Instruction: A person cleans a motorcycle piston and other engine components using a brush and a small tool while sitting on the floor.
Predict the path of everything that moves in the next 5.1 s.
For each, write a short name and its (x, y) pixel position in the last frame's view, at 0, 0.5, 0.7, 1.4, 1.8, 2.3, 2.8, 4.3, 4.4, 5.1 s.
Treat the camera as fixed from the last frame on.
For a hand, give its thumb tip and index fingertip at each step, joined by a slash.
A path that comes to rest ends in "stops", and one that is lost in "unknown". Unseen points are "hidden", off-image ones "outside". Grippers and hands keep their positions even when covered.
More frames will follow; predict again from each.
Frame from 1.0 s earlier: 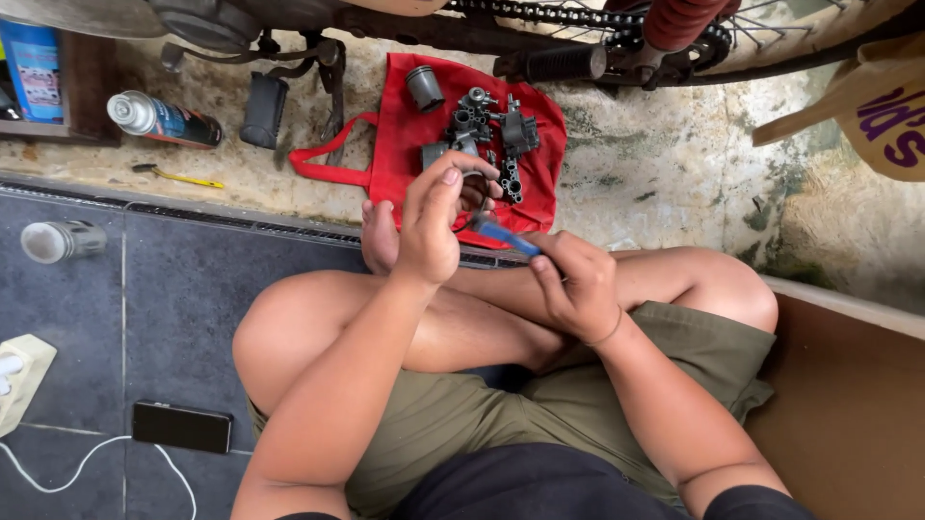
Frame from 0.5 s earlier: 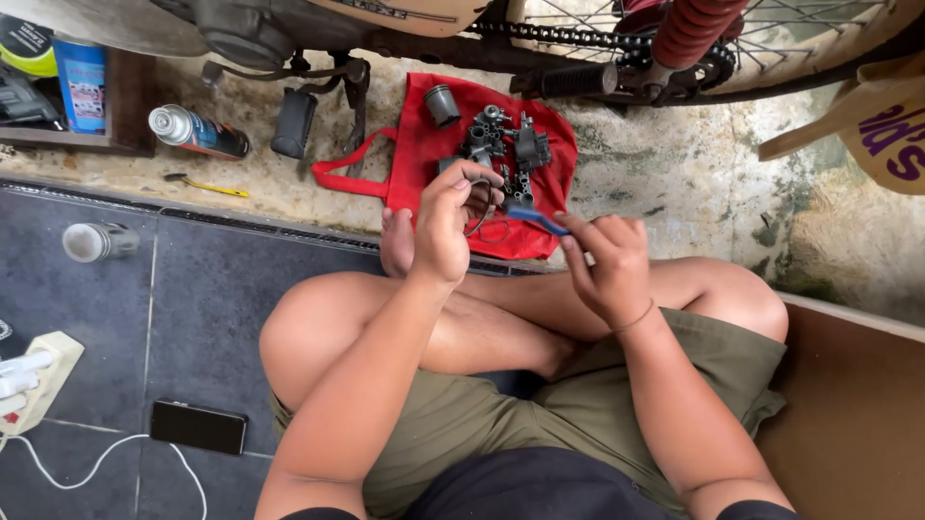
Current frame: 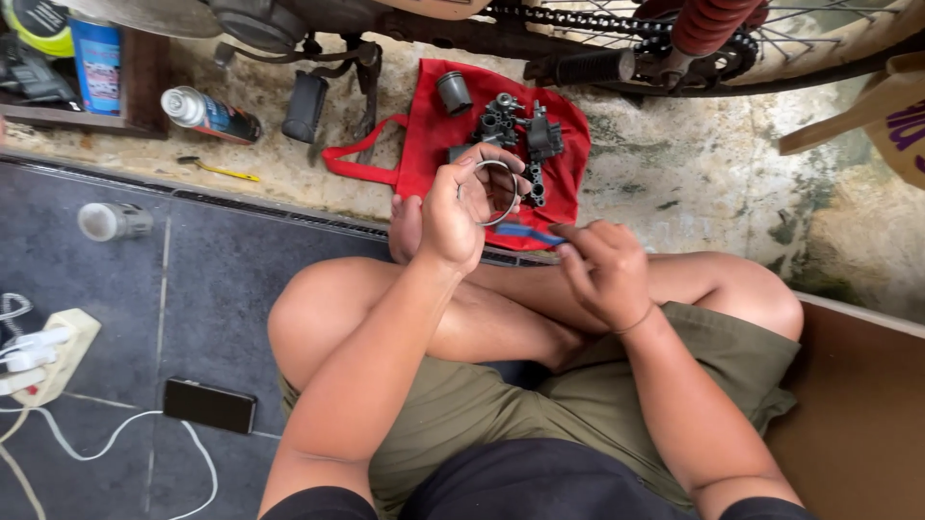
thin metal piston ring: (488, 192) (486, 193) (472, 176) (483, 189) (494, 188) (506, 195) (504, 202) (501, 210) (499, 211) (515, 204)
blue-handled brush: (554, 240) (555, 238) (562, 240) (576, 246) (574, 240) (575, 225) (565, 226) (553, 238) (571, 223) (570, 224)
left hand: (471, 157)/(521, 162) (462, 161)/(516, 152) (448, 151)/(495, 136) (457, 171)/(503, 151) (478, 162)/(519, 153) (482, 172)/(523, 172) (481, 176)/(520, 183) (483, 188)/(519, 193) (478, 187)/(514, 192) (506, 187)/(540, 181)
right hand: (561, 247)/(552, 231) (563, 248)/(549, 233) (569, 252)/(552, 240) (583, 252)/(567, 252) (581, 244)/(567, 243) (582, 216)/(570, 227) (568, 213)/(565, 233) (544, 233)/(555, 238) (562, 223)/(569, 233) (556, 225)/(584, 220)

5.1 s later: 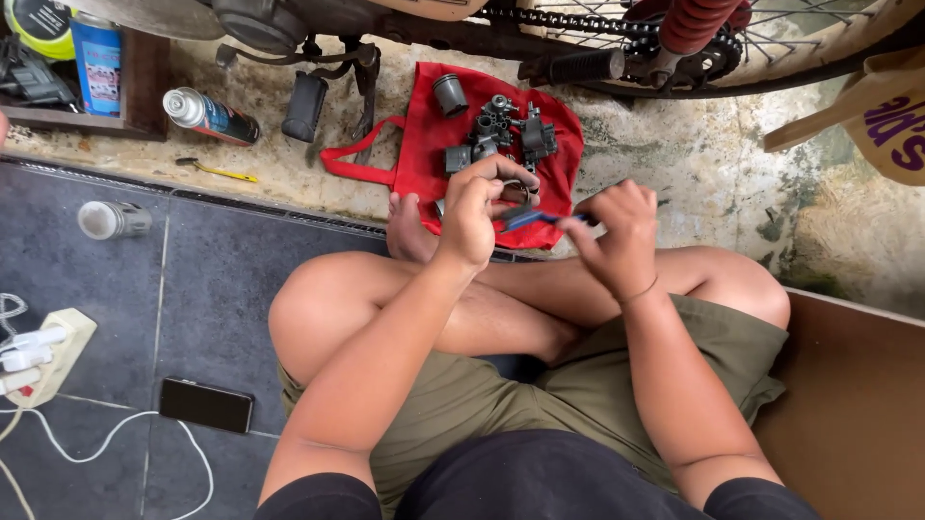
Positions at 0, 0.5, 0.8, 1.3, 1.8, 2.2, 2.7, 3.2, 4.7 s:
thin metal piston ring: (510, 201) (520, 204) (523, 203) (520, 209) (524, 218) (527, 215) (521, 217) stops
blue-handled brush: (564, 221) (570, 221) (578, 212) (577, 223) (587, 221) (608, 202) (607, 199) (608, 205) (592, 213)
left hand: (502, 185)/(535, 179) (510, 189)/(535, 188) (525, 181)/(540, 187) (528, 180)/(541, 194) (530, 184)/(549, 200) (530, 183)/(542, 192) (523, 178)/(537, 202) (526, 185)/(539, 203) (533, 193)/(548, 197)
right hand: (550, 222)/(577, 218) (560, 217)/(591, 214) (576, 210)/(604, 208) (570, 220)/(602, 215) (582, 219)/(611, 214) (603, 196)/(633, 200) (604, 192)/(631, 201) (604, 199)/(632, 207) (585, 207)/(608, 210)

